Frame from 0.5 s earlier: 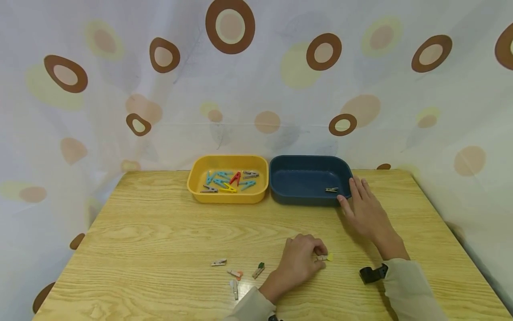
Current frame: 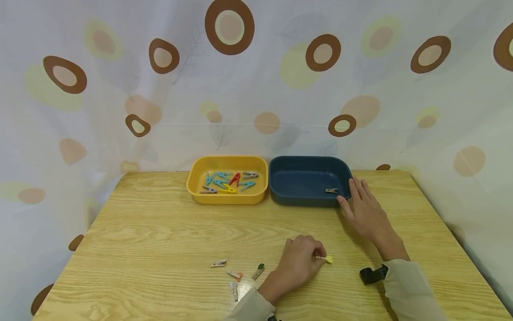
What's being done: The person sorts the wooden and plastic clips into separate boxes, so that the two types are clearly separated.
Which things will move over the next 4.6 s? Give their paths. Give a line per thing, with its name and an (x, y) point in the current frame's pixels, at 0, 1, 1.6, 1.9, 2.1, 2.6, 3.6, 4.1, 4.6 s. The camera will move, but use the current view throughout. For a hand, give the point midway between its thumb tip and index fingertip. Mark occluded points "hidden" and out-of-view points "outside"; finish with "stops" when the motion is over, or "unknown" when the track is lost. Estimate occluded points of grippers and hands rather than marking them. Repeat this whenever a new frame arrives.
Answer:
wooden clip with yellow heart: (326, 259) (319, 229) (313, 194) (313, 186) (312, 182) (317, 180) (316, 184) (312, 190) (312, 190)
left hand: (329, 256) (321, 229) (316, 194) (314, 185) (315, 182) (319, 181) (318, 183) (318, 180) (318, 177)

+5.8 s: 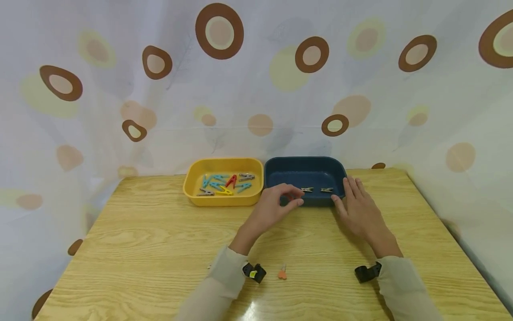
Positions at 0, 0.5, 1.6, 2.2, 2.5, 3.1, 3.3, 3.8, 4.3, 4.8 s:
wooden clip with orange heart: (283, 274) (283, 274) (283, 274) (283, 274) (283, 273) (284, 267) (283, 260) (280, 241) (280, 212) (295, 191)
left hand: (307, 198) (302, 214) (290, 245) (292, 265) (290, 269) (291, 262) (291, 257) (286, 237) (288, 209) (301, 191)

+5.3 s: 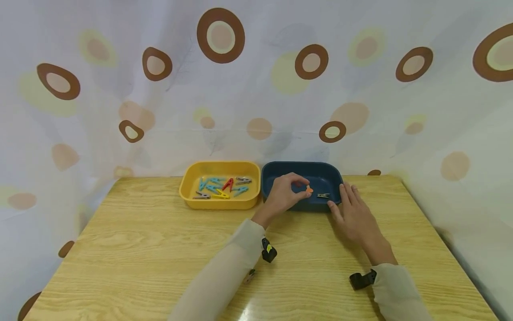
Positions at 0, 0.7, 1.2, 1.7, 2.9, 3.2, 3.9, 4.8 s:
wooden clip with orange heart: (309, 190) (319, 181) (324, 182) (324, 181) (320, 187) stops
left hand: (314, 188) (324, 178) (329, 180) (329, 180) (314, 179) (309, 182) (283, 197) (241, 227)

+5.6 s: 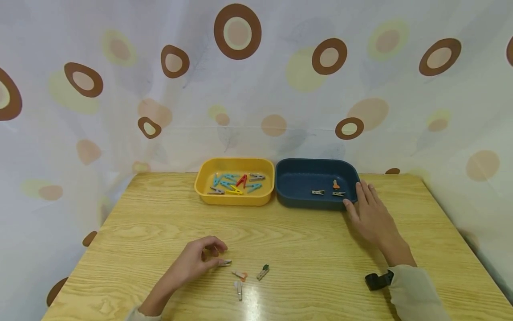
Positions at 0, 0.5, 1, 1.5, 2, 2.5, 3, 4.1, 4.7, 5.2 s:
wooden clip with white heart: (224, 263) (225, 263) (226, 261) (235, 251) (246, 234) (267, 214) (280, 194) (298, 180) (300, 180) (295, 192)
left hand: (234, 252) (233, 259) (234, 258) (240, 249) (251, 232) (271, 213) (284, 195) (300, 180) stops

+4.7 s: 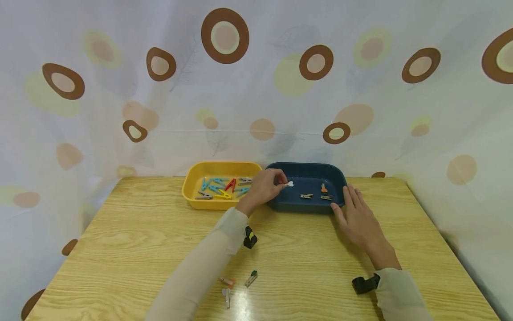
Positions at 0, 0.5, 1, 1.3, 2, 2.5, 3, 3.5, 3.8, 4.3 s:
wooden clip with white heart: (289, 184) (284, 197) stops
left hand: (291, 184) (290, 182) (290, 185) (286, 190) (268, 210) (261, 227) (261, 244) (261, 263) (261, 273) (262, 273)

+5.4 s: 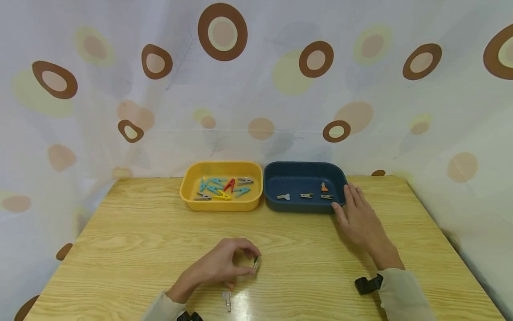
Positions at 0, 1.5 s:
wooden clip with green heart: (256, 263) (265, 189)
left hand: (264, 261) (272, 190)

